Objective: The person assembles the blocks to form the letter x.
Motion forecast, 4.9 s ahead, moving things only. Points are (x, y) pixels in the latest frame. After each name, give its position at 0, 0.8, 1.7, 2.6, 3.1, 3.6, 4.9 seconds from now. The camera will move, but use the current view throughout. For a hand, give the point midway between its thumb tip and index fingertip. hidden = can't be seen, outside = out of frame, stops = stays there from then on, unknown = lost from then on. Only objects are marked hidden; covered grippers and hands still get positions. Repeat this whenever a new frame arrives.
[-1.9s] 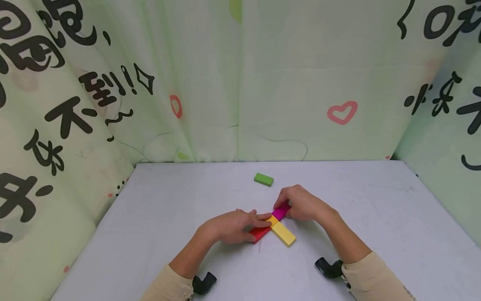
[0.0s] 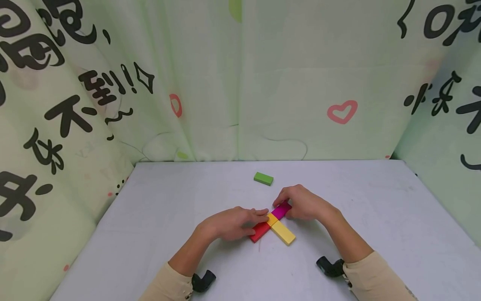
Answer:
left hand: (268, 224) (265, 221) (265, 219) (266, 221) (261, 217) (258, 203) (268, 174)
right hand: (285, 209) (282, 207) (283, 220) (285, 226) unknown

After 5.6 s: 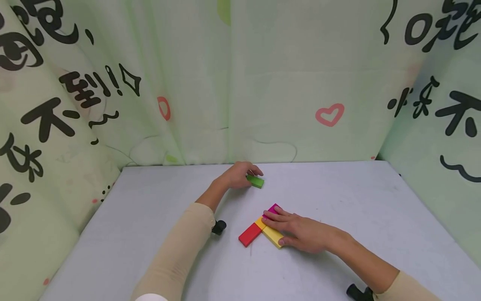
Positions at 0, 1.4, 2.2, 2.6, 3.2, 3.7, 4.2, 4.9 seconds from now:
green rectangular block: (255, 181) (254, 185) (251, 193) (250, 199) (250, 208) (251, 212) stops
left hand: (263, 179) (262, 183) (260, 193) (259, 198) (259, 208) (259, 211) stops

